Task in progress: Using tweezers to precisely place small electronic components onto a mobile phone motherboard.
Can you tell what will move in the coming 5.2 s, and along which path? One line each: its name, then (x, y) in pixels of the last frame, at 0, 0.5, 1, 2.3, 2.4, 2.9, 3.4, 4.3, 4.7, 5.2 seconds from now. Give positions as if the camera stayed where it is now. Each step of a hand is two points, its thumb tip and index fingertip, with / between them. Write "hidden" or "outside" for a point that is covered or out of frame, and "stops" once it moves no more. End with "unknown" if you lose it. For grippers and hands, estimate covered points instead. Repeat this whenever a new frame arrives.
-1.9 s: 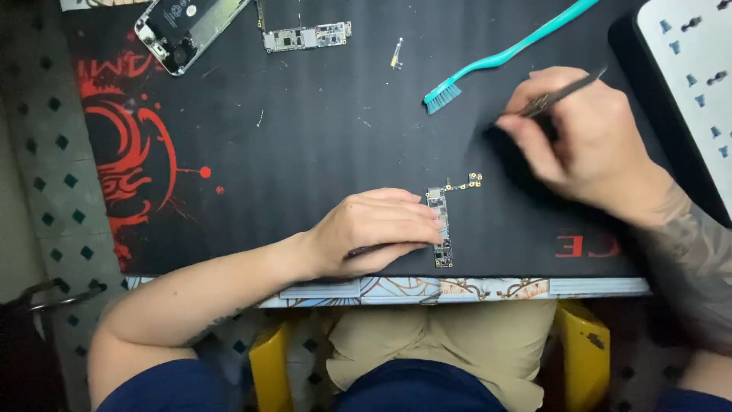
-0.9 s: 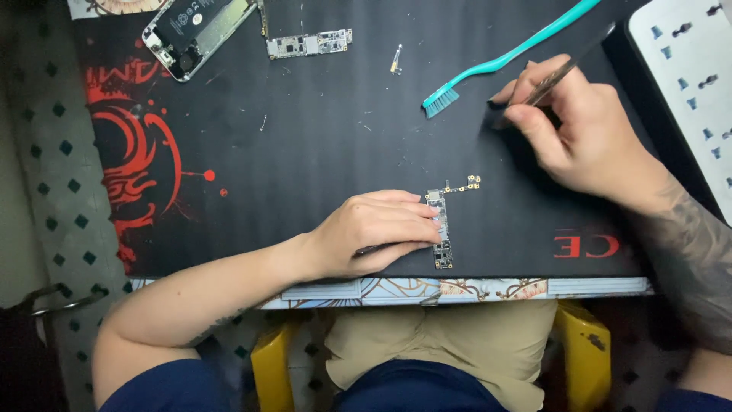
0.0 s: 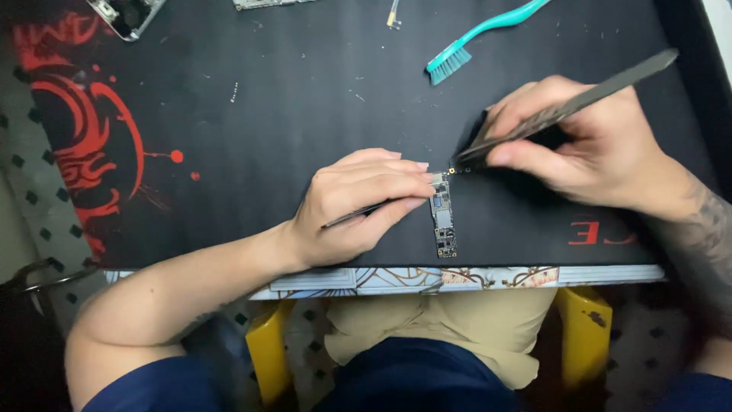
metal tweezers: (566, 108) (573, 172) (549, 189) (555, 192) (557, 194) (561, 193) (565, 188) (560, 195) stops
thin dark metal tool: (356, 213) (362, 222) (361, 230) stops
left hand: (418, 197)/(427, 194) (424, 206)/(435, 203) (422, 204)/(436, 204) (420, 208)/(436, 211) stops
right hand: (490, 158)/(500, 134) (484, 186)/(533, 183) (470, 199)/(507, 204) (478, 205)/(512, 205) (481, 206)/(512, 208) (483, 203)/(524, 204) (479, 205)/(536, 202) (480, 204)/(530, 203) (478, 203)/(508, 207) (477, 202)/(526, 204)

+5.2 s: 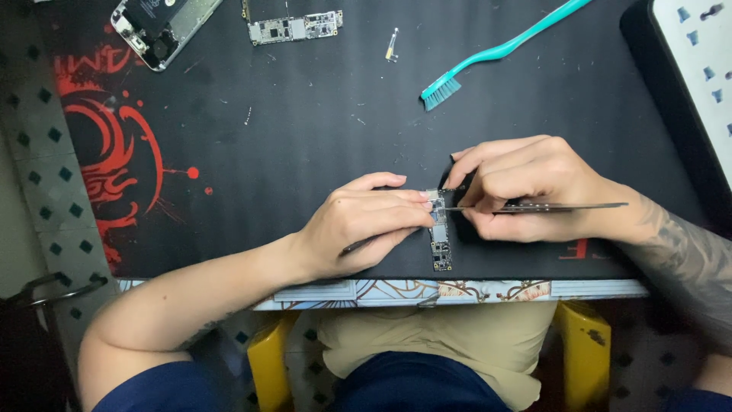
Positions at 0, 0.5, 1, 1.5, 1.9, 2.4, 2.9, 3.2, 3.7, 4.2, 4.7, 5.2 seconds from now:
metal tweezers: (535, 207) (536, 206) (536, 206) (535, 207) (537, 208) (535, 208) (534, 211) (535, 208) (536, 207) (533, 202) (529, 170) (525, 181)
right hand: (464, 214)/(509, 216) (468, 216)/(508, 218) (466, 216)/(507, 218) (464, 219)/(502, 221) (463, 218)/(507, 217) (461, 217)/(486, 221) (463, 220)/(483, 222) (464, 215)/(504, 218) (464, 216)/(505, 218) (460, 215)/(496, 220) (463, 186)/(467, 174) (455, 174)/(477, 171)

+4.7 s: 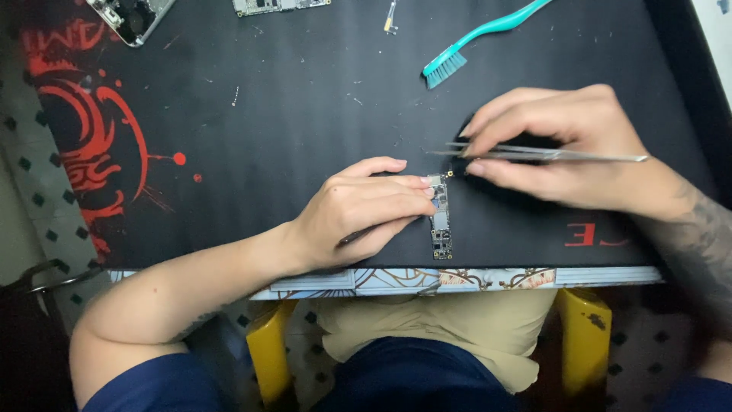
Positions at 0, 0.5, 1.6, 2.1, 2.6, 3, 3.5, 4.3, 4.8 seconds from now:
metal tweezers: (540, 153) (535, 165) (540, 200) (544, 202) (552, 199) (547, 204) stops
right hand: (467, 171)/(472, 158) (458, 157)/(482, 155) (463, 212)/(485, 208) (466, 212)/(494, 210) (464, 201)/(499, 210) (464, 204)/(492, 210) (464, 203)/(493, 209) (468, 204)/(503, 213) (469, 202)/(500, 210)

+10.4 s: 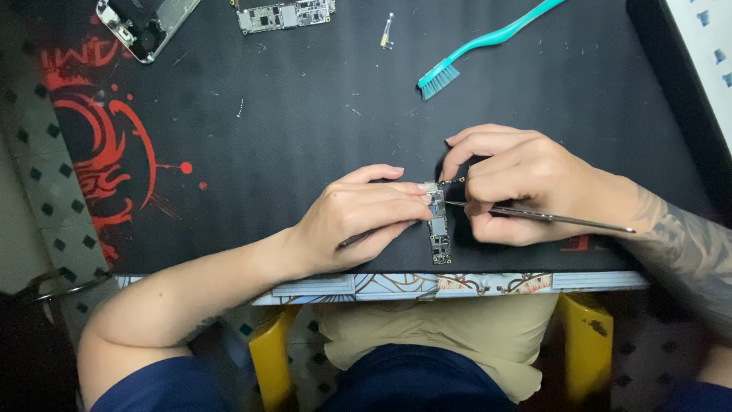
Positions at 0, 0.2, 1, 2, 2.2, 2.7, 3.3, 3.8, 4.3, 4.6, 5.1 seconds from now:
right hand: (464, 215)/(498, 216) (462, 216)/(496, 218) (460, 209)/(487, 217) (458, 212)/(482, 216) (459, 212)/(499, 215) (457, 216)/(489, 219) (459, 215)/(495, 218) (456, 220)/(486, 221) (459, 212)/(485, 219) (458, 212)/(487, 219) (457, 210)/(494, 217)

